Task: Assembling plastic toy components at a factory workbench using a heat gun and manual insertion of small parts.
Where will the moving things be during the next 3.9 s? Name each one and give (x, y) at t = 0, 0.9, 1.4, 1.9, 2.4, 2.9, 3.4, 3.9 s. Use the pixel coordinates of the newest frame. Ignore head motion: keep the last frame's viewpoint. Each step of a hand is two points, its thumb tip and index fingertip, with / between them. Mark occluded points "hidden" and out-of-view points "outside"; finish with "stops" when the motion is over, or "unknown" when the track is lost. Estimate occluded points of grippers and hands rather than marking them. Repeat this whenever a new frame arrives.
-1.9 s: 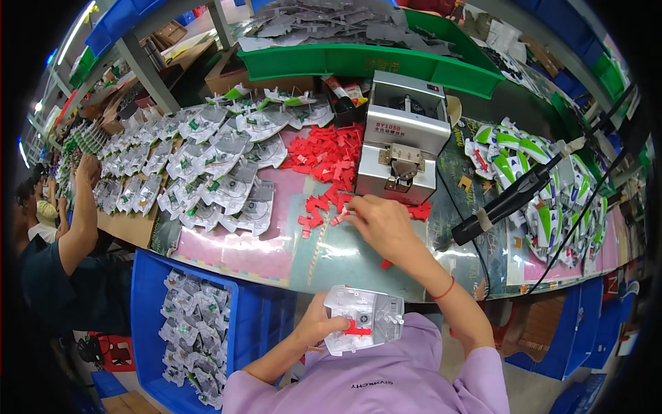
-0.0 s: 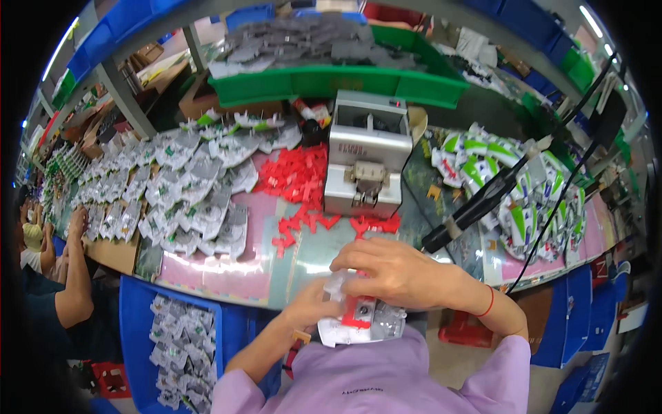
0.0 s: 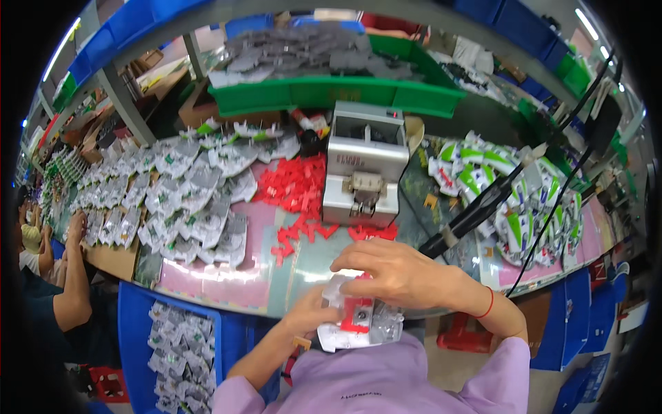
white and green toy wing shell: (360, 319) (335, 259) (328, 271) (338, 285) (349, 293) (377, 285) (396, 296) (414, 304)
red plastic lever piece: (354, 326) (323, 271) (324, 286) (332, 299) (344, 303) (379, 298) (388, 308) (409, 317)
red plastic lever piece: (359, 297) (327, 257) (320, 268) (329, 280) (342, 280) (374, 272) (384, 286) (405, 293)
gray plastic cover plate: hidden (386, 55) (374, 60) (377, 57) (392, 63) (416, 263) (420, 288) (436, 300)
left hand: (343, 319)/(353, 293) (318, 257)/(327, 233) (316, 288)/(319, 267) (319, 297)/(317, 273) (331, 296)/(334, 272) (364, 289)/(373, 268) (381, 300)/(389, 281) (401, 309)/(408, 281)
right hand: (365, 295)/(356, 288) (398, 73)/(385, 59) (383, 67)/(378, 59) (386, 78)/(385, 73) (416, 58)/(419, 58) (452, 264)/(460, 264) (449, 299)/(454, 294) (451, 297)/(450, 288)

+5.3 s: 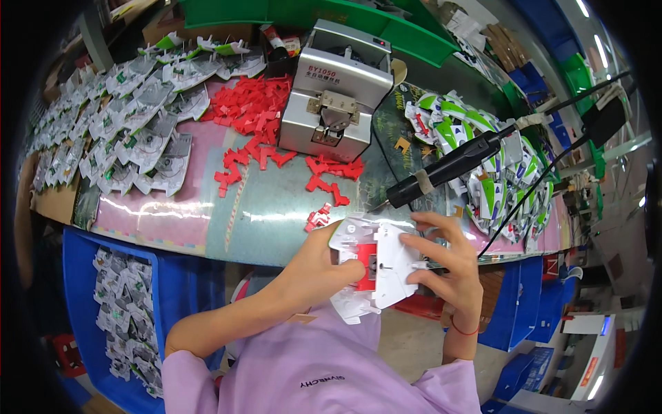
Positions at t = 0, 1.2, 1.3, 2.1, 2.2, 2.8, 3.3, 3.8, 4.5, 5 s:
white and green toy wing shell: (374, 267) (320, 248) (306, 241) (282, 205) (280, 201) (281, 197) (288, 204) (299, 208) (308, 219) (311, 223)
red plastic lever piece: (366, 252) (304, 236) (290, 229) (268, 199) (267, 196) (269, 194) (278, 195) (287, 201) (296, 209) (303, 212)
gray plastic cover plate: (397, 266) (337, 243) (324, 237) (300, 197) (299, 192) (297, 188) (306, 196) (317, 199) (324, 215) (331, 230)
black electric screwdriver: (445, 171) (445, 171) (445, 171) (481, 103) (468, 93) (445, 87) (454, 134) (477, 128) (432, 72) (449, 133)
left hand: (362, 272)/(376, 240) (325, 256)/(320, 232) (312, 247)/(308, 223) (289, 209)/(284, 186) (287, 205)/(285, 183) (287, 201)/(282, 185) (297, 204)/(293, 188) (305, 216)/(304, 195) (312, 223)/(311, 203) (319, 227)/(321, 203)
right hand: (405, 283)/(406, 236) (387, 247)/(407, 200) (439, 208)/(458, 186) (372, 114)/(378, 97) (353, 104)/(360, 86) (335, 126)/(340, 120) (325, 189)/(326, 143) (359, 157)/(363, 143) (333, 126)/(337, 128) (326, 195)/(332, 179)

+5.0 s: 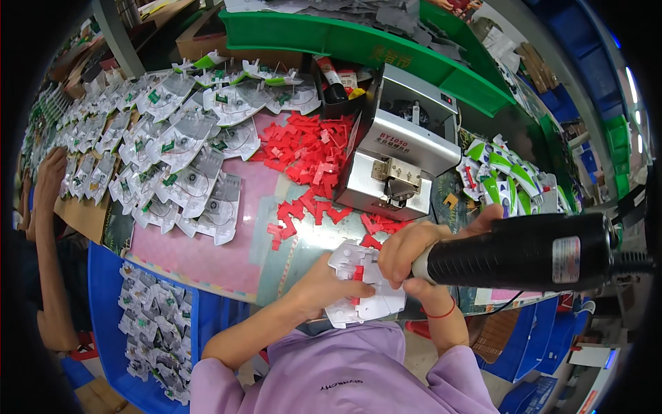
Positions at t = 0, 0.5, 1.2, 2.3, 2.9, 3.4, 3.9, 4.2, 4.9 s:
white and green toy wing shell: (364, 285) (363, 276) (345, 257) (353, 270) (395, 308) (419, 345) (543, 300) (571, 260) (566, 216)
red plastic lever piece: (358, 273) (354, 266) (335, 248) (341, 264) hidden hidden (551, 294) (576, 255) hidden
gray plastic cover plate: (383, 293) (379, 269) (362, 248) (372, 261) (411, 306) (428, 351) (537, 305) (566, 264) hidden
black electric screwdriver: (512, 254) (534, 240) (520, 224) (521, 255) (490, 237) stops
left hand: (373, 291)/(374, 264) (372, 283)/(372, 266) (355, 260)/(349, 241) (362, 277)/(356, 258) (392, 323)/(408, 282) (404, 360)/(436, 332) (402, 342)/(417, 311) (402, 345)/(413, 313) (404, 339)/(410, 316)
right hand: (397, 292)/(401, 273) (428, 244)/(420, 228) (416, 270)/(411, 259) (464, 283)/(447, 280) (480, 264)/(524, 255) (437, 339)/(433, 329) (540, 316)/(539, 303) (567, 274)/(572, 264) (568, 239)/(576, 219)

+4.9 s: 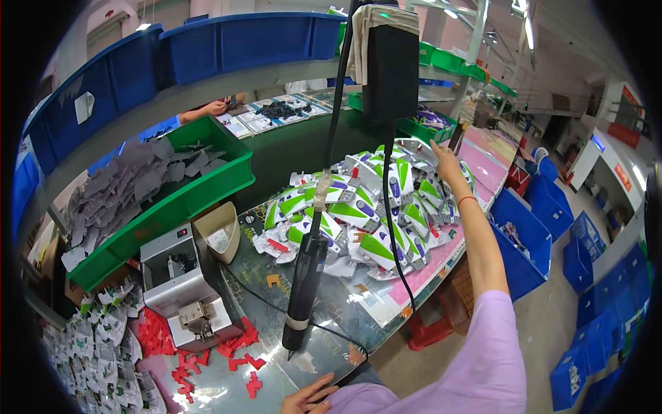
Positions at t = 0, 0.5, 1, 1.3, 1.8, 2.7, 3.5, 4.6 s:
white toy wing shell with circuit board: hidden hidden (123, 395) (123, 395) (124, 390) (270, 388) (271, 398) (266, 408)
left hand: (332, 406)/(327, 383) (317, 411)/(317, 385) (202, 401)/(208, 389) (135, 397)/(133, 390) (116, 387)/(113, 383) outside outside/(288, 393) outside/(295, 404)
right hand: (442, 163)/(430, 141) (435, 186)/(431, 163) (318, 371)/(301, 374) (316, 375)/(297, 378) (318, 380)/(301, 383) (299, 368)/(286, 338) (293, 400)/(273, 385) outside/(298, 413)

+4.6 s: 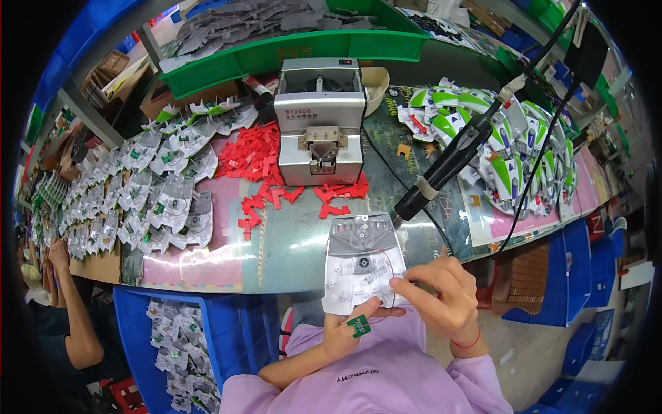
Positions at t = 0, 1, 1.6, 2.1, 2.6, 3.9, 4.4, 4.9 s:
white toy wing shell with circuit board: (363, 265) (363, 265) (353, 261) (358, 263) (338, 260) (309, 252) (314, 261) (317, 266)
red plastic lever piece: (330, 245) (330, 245) hidden hidden hidden (375, 245) (330, 267) (328, 269)
left hand: (371, 301)/(379, 278) (374, 306)/(378, 279) (363, 301)/(367, 282) (364, 301)/(366, 278) (347, 291)/(344, 268) (327, 279)/(311, 261) (334, 287)/(323, 271) (337, 290)/(330, 278)
right hand: (404, 300)/(400, 284) (383, 305)/(377, 281) (391, 316)/(382, 309) (382, 332)/(373, 325) (366, 334)/(356, 325) (382, 263)/(381, 250) (356, 285)/(344, 276) (356, 294)/(344, 276)

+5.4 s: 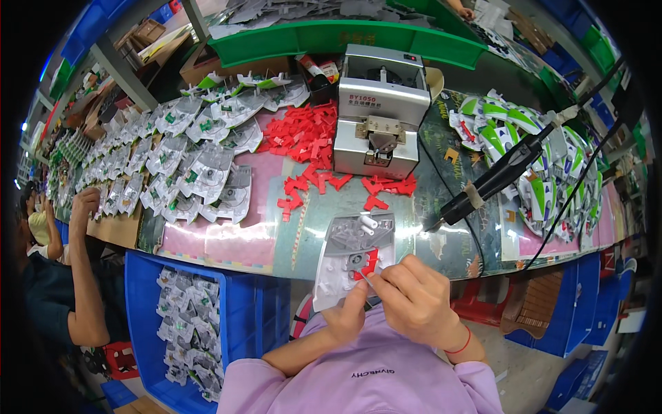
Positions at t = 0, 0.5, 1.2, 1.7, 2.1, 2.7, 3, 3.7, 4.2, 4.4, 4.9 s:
white toy wing shell with circuit board: (354, 262) (340, 267) (357, 305) (364, 302) (381, 318) (381, 313) (379, 305) (373, 245) (351, 216) (344, 195) (362, 226)
red plastic lever piece: (367, 265) (346, 277) (352, 316) (356, 314) (373, 330) (371, 326) (369, 318) (368, 258) (342, 232) (347, 235) (357, 241)
red plastic lever piece: hidden hidden (333, 178) (374, 261) (385, 309) (383, 301) (380, 295) (364, 232) (342, 213) (335, 196) (353, 215)
gray plastic cover plate: hidden hidden hidden hidden hidden hidden hidden hidden (413, 26) (415, 27) outside
left hand: (360, 282)/(355, 267) (334, 282)/(324, 252) (341, 314)/(350, 291) (348, 310)/(365, 281) (368, 324)/(388, 297) (358, 315)/(378, 291) (358, 306)/(378, 282) (355, 252)/(362, 229) (332, 233)/(337, 206) (326, 214)/(330, 188) (342, 235)/(345, 207)
right hand: (383, 296)/(378, 278) (372, 296)/(362, 286) (352, 193)/(345, 185) (384, 262)/(383, 253) (382, 307)/(378, 301) (377, 299)/(377, 296) (372, 290)/(367, 284) (414, 68)/(397, 53) (430, 26)/(423, 16) (423, 28)/(417, 27) (436, 13)/(424, 5)

